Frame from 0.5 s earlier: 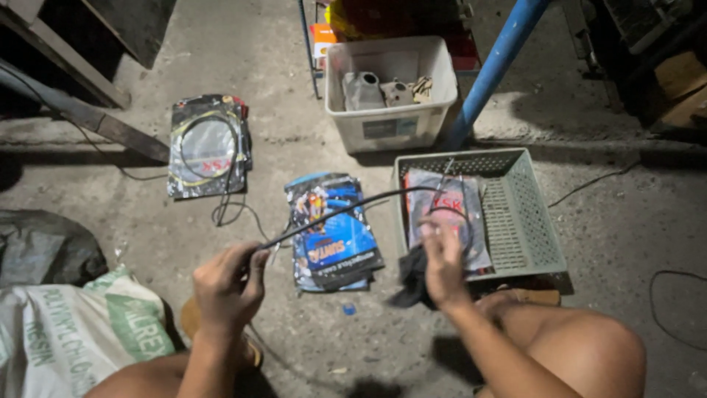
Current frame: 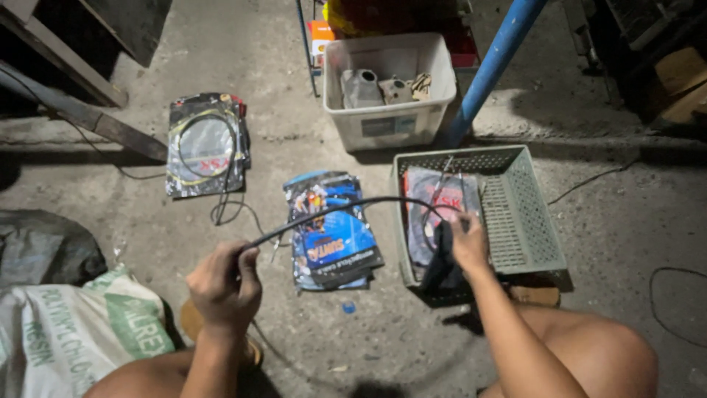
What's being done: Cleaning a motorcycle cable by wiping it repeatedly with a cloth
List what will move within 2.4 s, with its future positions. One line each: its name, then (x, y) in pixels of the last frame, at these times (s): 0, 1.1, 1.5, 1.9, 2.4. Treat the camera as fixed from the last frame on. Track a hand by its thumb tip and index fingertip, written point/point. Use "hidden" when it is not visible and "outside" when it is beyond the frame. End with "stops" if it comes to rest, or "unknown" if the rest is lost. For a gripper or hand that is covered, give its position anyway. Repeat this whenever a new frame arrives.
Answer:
black motorcycle cable: (353, 203) (356, 211) (348, 207) (347, 198) (336, 237)
left hand: (250, 247)/(247, 250) (281, 241)/(271, 232) (254, 232)/(245, 234) (254, 231)/(250, 229) (350, 273)/(351, 232)
right hand: (454, 221)/(457, 218) (454, 203)/(445, 213) (445, 216)/(442, 216) (452, 221)/(447, 217) (367, 296)/(368, 293)

